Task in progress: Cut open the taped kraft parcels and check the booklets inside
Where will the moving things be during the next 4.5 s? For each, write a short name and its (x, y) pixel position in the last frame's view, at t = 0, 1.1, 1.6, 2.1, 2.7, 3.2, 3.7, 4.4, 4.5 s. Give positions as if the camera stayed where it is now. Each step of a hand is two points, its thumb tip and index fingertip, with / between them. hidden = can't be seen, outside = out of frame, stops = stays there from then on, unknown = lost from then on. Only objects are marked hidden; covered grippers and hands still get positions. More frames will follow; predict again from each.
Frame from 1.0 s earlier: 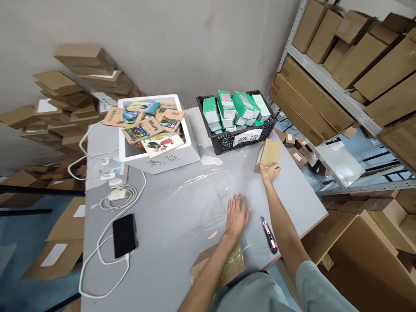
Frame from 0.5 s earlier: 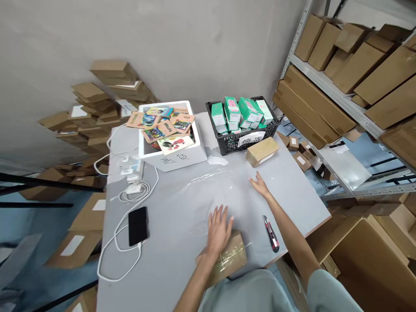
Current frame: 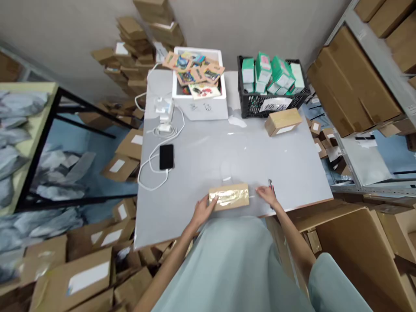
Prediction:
red and black utility knife: (272, 189) (248, 202) hidden hidden hidden hidden hidden (278, 186) (280, 198)
left hand: (216, 197)/(215, 196) (227, 204)/(221, 192) (228, 201)/(223, 192) (228, 199)/(223, 192) (228, 201)/(222, 192) (228, 201)/(221, 192) (229, 204)/(221, 191) (225, 208)/(218, 193) (218, 209)/(212, 195)
right hand: (255, 189)/(257, 192) (235, 192)/(243, 195) (220, 204)/(228, 200) (220, 204)/(226, 201) (216, 205)/(220, 199) (216, 204)/(219, 197) (247, 193)/(249, 191) (276, 190)/(280, 190) (268, 188)/(272, 190)

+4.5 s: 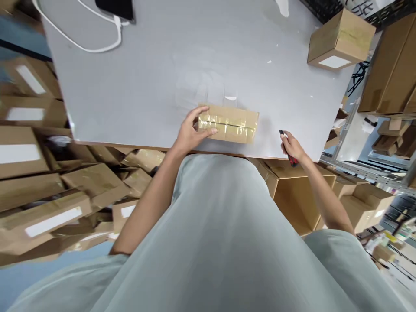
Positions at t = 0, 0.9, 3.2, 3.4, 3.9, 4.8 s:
kraft parcel with shiny tape: (228, 125) (250, 122) (250, 122) (252, 122) stops
red and black utility knife: (288, 148) (275, 136) (235, 146) (248, 152) (282, 143) (273, 135)
left hand: (218, 131)/(208, 109) (230, 120)/(228, 107) (228, 109)/(230, 109) (228, 109)/(230, 108) (271, 140)/(271, 118) (270, 136)/(269, 120)
right hand: (280, 133)/(280, 137) (266, 128)/(269, 123) (242, 153)/(236, 151) (247, 157)/(245, 154) (281, 144)/(279, 134) (275, 138)/(274, 130)

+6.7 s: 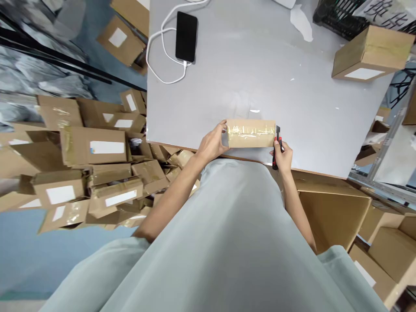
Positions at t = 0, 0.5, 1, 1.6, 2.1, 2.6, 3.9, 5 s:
kraft parcel with shiny tape: (250, 133) (256, 135) (253, 134) (257, 135) (249, 137) (261, 139) (269, 135) (267, 137)
red and black utility knife: (277, 147) (265, 142) (249, 137) (294, 140) (299, 146) (287, 145) (258, 145) (253, 149)
left hand: (236, 148)/(231, 127) (247, 149)/(241, 125) (246, 147)/(242, 125) (245, 146)/(240, 124) (234, 144)/(228, 122) (245, 146)/(242, 133) (254, 126)/(255, 124) (251, 125)/(254, 126)
right hand: (276, 139)/(272, 144) (264, 143)/(265, 142) (251, 138)/(254, 139) (281, 137)/(282, 143) (293, 143)/(292, 148) (278, 143)/(279, 146) (259, 151)/(260, 146) (257, 157)/(257, 155)

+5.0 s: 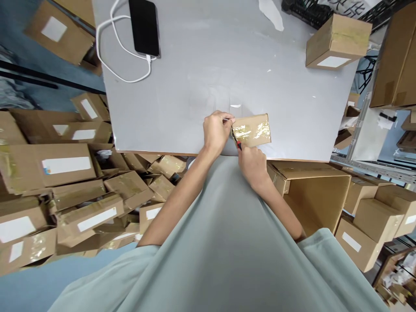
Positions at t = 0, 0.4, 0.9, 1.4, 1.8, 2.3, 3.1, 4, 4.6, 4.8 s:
kraft parcel with shiny tape: (251, 131) (257, 129) (259, 125) (257, 126) (258, 128) (261, 124) (218, 128) (244, 121) stops
red and black utility knife: (239, 145) (269, 151) (275, 142) (274, 139) (270, 133) (272, 163) (279, 144) stops
left hand: (233, 120)/(236, 121) (239, 117)/(241, 114) (268, 140)/(264, 130) (268, 144)/(265, 130) (263, 140)/(266, 130) (261, 139)/(260, 125) (200, 142)/(187, 118) (235, 135)/(240, 127) (240, 137)/(243, 130) (246, 127)/(241, 114)
right hand: (244, 152)/(244, 150) (268, 154)/(265, 150) (274, 142)/(272, 137) (273, 139)/(273, 135) (272, 139)/(270, 138) (274, 166)/(273, 169) (256, 131)/(255, 130) (260, 128)/(255, 130) (253, 118)/(250, 116) (250, 119)/(248, 118)

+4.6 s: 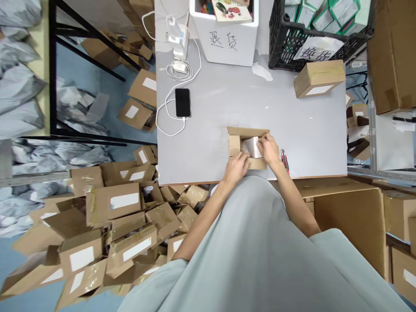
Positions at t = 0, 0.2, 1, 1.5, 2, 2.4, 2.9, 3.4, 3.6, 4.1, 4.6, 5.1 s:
kraft parcel with shiny tape: (248, 147) (247, 149) (240, 171) stops
white foam wrap: (252, 146) (252, 146) (262, 151) (267, 164) (267, 188) (306, 188) (305, 222) (307, 194) (287, 184) (272, 199) (265, 185) (271, 200)
small orange booklets: hidden hidden (248, 143) (258, 151) (259, 159) (265, 161) (268, 165) (277, 154) (273, 158) (263, 163) (267, 165) (262, 169)
left hand: (249, 161)/(250, 155) (253, 152)/(248, 142) (233, 153)/(233, 149) (211, 154)/(210, 147) (237, 164)/(239, 155) (235, 168)/(240, 167) (251, 189)/(245, 184) (257, 178)/(254, 161) (235, 155)/(238, 146) (256, 163)/(256, 167) (218, 153)/(219, 158) (254, 166)/(248, 154)
right hand: (258, 144)/(256, 143) (255, 145)/(254, 145) (267, 152)/(265, 150) (279, 155)/(279, 147) (282, 158)/(279, 150) (285, 158)/(288, 160) (277, 166)/(286, 146) (281, 159)/(277, 153) (282, 159)/(278, 154) (269, 158)/(265, 153) (280, 162)/(277, 154) (274, 158)/(279, 141)

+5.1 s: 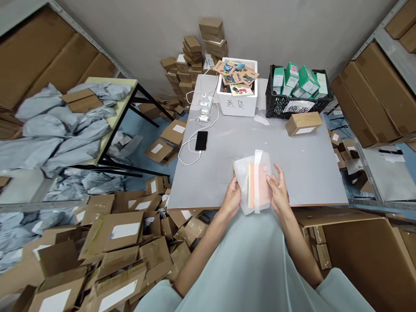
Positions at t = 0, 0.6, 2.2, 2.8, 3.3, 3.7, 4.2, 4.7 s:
kraft parcel with shiny tape: (239, 175) (239, 175) (239, 175) (239, 175) (239, 175) (239, 175) (250, 170) (256, 164)
white foam wrap: (254, 182) (252, 184) (243, 184) (249, 192) (256, 188) (249, 178) (249, 173) (249, 174)
small orange booklets: (259, 185) (267, 183) (285, 184) stops
left hand: (252, 181)/(248, 175) (256, 184)/(253, 182) (241, 177)/(236, 181) (248, 183)/(247, 175) (252, 191)/(252, 189) (250, 184)/(250, 183) (254, 183)/(253, 182) (246, 181)/(249, 182)
right hand: (267, 175)/(272, 165) (274, 176)/(263, 176) (289, 181)/(293, 179) (253, 186)/(253, 190) (257, 198)/(259, 182) (255, 188)/(247, 181) (255, 178)/(253, 178) (252, 183)/(249, 183)

